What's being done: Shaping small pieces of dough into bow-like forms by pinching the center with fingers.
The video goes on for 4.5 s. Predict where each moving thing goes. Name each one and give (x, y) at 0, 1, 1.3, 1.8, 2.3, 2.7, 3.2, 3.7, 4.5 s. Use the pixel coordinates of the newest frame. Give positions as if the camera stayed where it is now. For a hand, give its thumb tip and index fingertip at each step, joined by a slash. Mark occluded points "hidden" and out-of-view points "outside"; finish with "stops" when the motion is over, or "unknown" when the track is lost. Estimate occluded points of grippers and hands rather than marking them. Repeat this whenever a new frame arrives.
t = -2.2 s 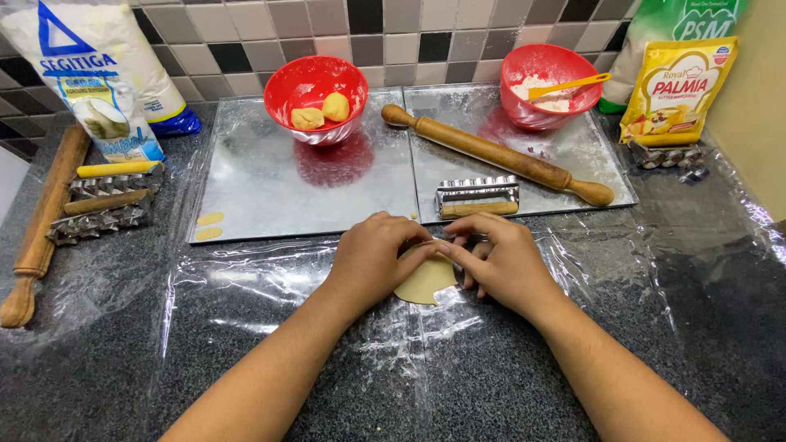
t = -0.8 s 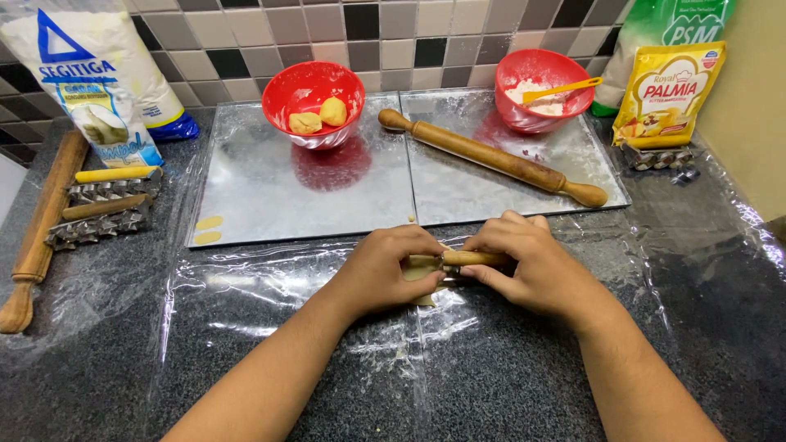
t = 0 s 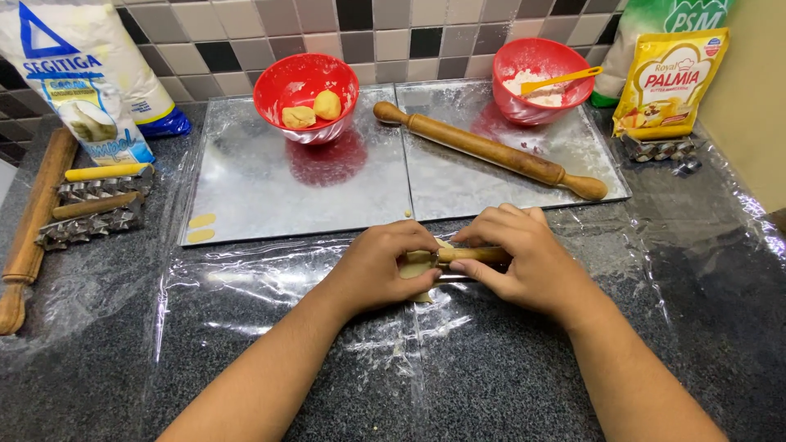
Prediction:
metal cutter with wooden handle: (472, 260) (463, 263) (463, 262) (469, 197) stops
left hand: (434, 274)/(441, 255) (425, 256)/(431, 243) (418, 249)/(424, 239) (422, 244)/(429, 226) (435, 251)/(443, 227) (436, 252)/(441, 227) (437, 250)/(436, 217) (436, 246)/(440, 218) (441, 260)/(447, 225)
right hand: (453, 265)/(455, 246) (447, 253)/(459, 259) (447, 252)/(457, 255) (457, 212)/(449, 202) (449, 251)/(446, 234) (444, 249)/(440, 242) (442, 276)/(436, 216) (446, 279)/(435, 224) (445, 278)/(439, 210)

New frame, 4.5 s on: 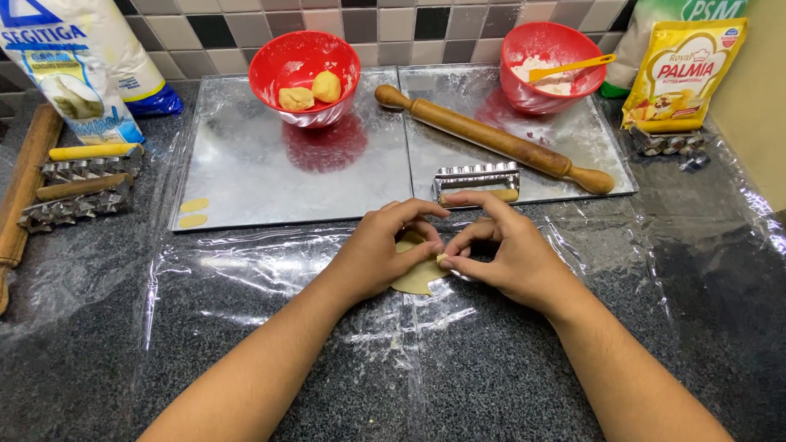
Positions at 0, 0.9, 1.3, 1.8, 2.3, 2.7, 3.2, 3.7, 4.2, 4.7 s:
small oval dough piece: (442, 259) (450, 266) (464, 227) (448, 233) (449, 233) (453, 229) (454, 223) (451, 232) (453, 229) (461, 224)
left hand: (443, 252)/(449, 216) (433, 235)/(442, 225) (443, 249)/(448, 237) (443, 238)/(443, 234) (444, 241)/(443, 238) (450, 256)/(448, 241) (439, 241)/(438, 235) (441, 249)/(446, 240) (443, 241)/(444, 238) (438, 231)/(444, 231)
right hand: (446, 271)/(442, 201) (452, 271)/(443, 256) (466, 229)/(467, 223) (452, 239)/(448, 232) (449, 235)/(447, 233) (456, 224)/(451, 220) (458, 227)/(457, 218) (455, 230)/(449, 224) (456, 228)/(454, 224) (464, 220)/(458, 218)

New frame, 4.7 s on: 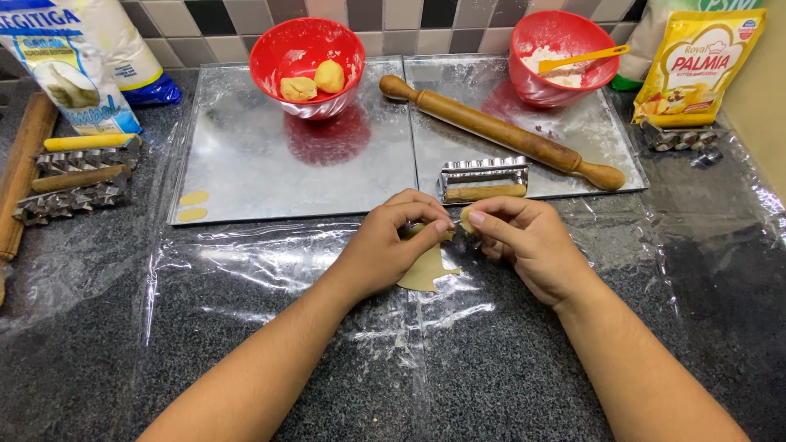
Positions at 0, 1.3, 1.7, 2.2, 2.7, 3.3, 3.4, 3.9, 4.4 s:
small oval dough piece: (468, 220) (447, 235) (446, 229) (409, 216) (227, 183) (201, 180) (201, 180) (195, 181) hidden
left hand: (445, 227)/(451, 226) (444, 233)/(442, 198) (439, 234)/(432, 199) (403, 220)/(396, 176) (220, 181)/(204, 162) (180, 176)/(178, 155) (179, 177)/(177, 154) (175, 175)/(169, 154) (310, 172)/(310, 144)
right hand: (471, 215)/(465, 213) (446, 245)/(443, 202) (453, 230)/(455, 199) (451, 228)/(457, 202) (452, 230)/(454, 210) (452, 229)/(454, 212) (452, 228)/(453, 213) (452, 228)/(452, 215) (453, 225)/(457, 208)

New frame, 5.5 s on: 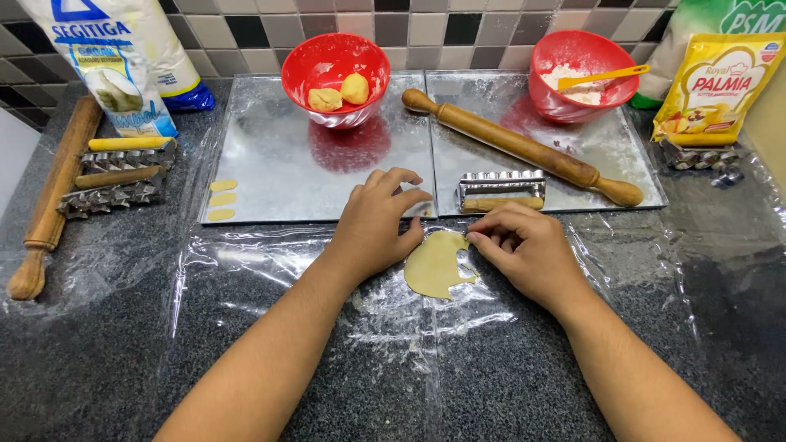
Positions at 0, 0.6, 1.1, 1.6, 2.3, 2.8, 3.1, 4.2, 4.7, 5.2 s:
left hand: (413, 222)/(428, 203) (414, 223)/(427, 216) (409, 222)/(424, 203) (404, 220)/(414, 215) (422, 214)/(419, 198) (424, 207)/(432, 184) (425, 208)/(434, 189) (443, 222)/(446, 193) (457, 242)/(463, 207) (467, 250)/(466, 203)
right hand: (475, 236)/(473, 229) (474, 235)/(473, 229) (475, 235)/(474, 229) (473, 235)/(474, 229) (473, 234)/(473, 229) (464, 284)/(464, 262) (469, 273)/(469, 274) (472, 237)/(470, 232) (460, 238)/(461, 239) (464, 239)/(468, 237)

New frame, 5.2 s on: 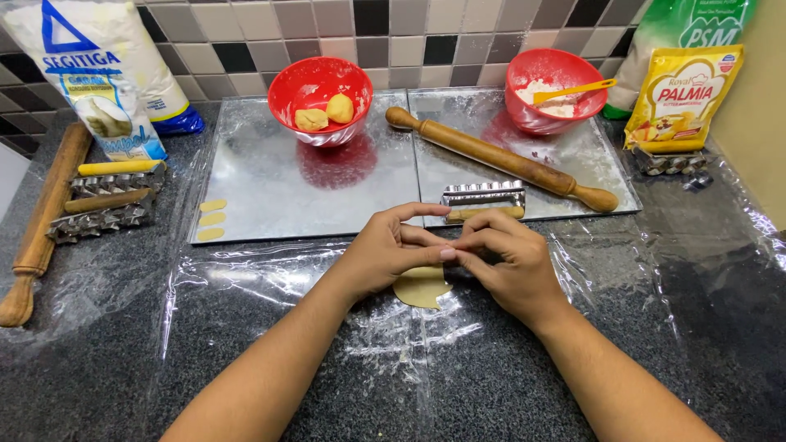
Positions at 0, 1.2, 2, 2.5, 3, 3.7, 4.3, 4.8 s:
flat sheet of dough: (421, 284) (421, 284) (421, 284) (421, 284) (421, 284) (426, 278) (444, 245) (438, 289)
left hand: (453, 259)/(451, 214) (449, 261)/(449, 208) (447, 252)/(447, 207) (425, 227)/(426, 211) (417, 228)/(425, 199) (437, 262)/(461, 209) (432, 247)/(440, 203) (433, 277)/(465, 254)
right hand: (451, 249)/(454, 246) (444, 251)/(446, 251) (449, 250)/(445, 244) (451, 240)/(446, 214) (443, 254)/(436, 226) (453, 265)/(454, 210) (462, 246)/(463, 260) (453, 296)/(444, 273)

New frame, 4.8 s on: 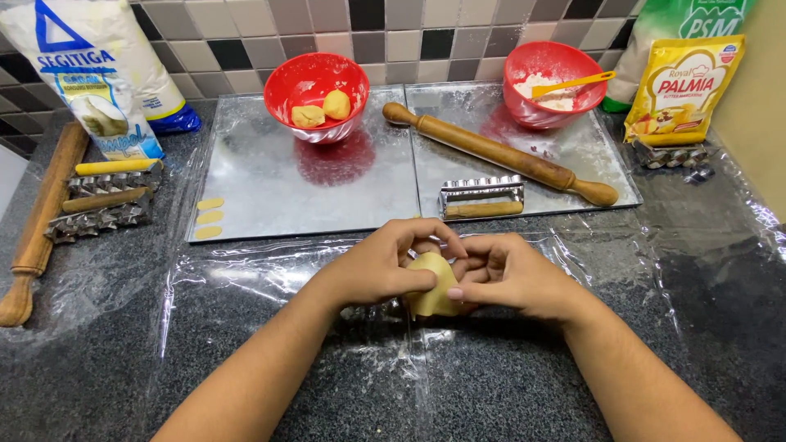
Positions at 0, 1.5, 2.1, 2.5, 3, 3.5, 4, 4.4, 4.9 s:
flat sheet of dough: (434, 285) (440, 264) (422, 264) (422, 264) (422, 264) (422, 264) (422, 264) (427, 273) (429, 271)
metal cutter with wooden handle: (481, 198) (479, 200) (479, 200) (472, 263) (474, 267) (471, 269) (474, 270) (466, 269) (473, 266)
left hand: (429, 273)/(461, 249) (436, 295)/(449, 287) (425, 236)/(429, 206) (439, 272)/(451, 251) (439, 277)/(451, 255) (439, 278)/(453, 256) (440, 289)/(446, 258) (437, 289)/(440, 265) (438, 290)/(436, 264)
right hand: (450, 292)/(441, 270) (478, 215)/(474, 206) (486, 209)/(474, 188) (468, 271)/(462, 258) (467, 274)/(463, 261) (452, 267)/(454, 259) (456, 268)/(463, 266) (456, 265)/(462, 264) (454, 256)/(453, 249)

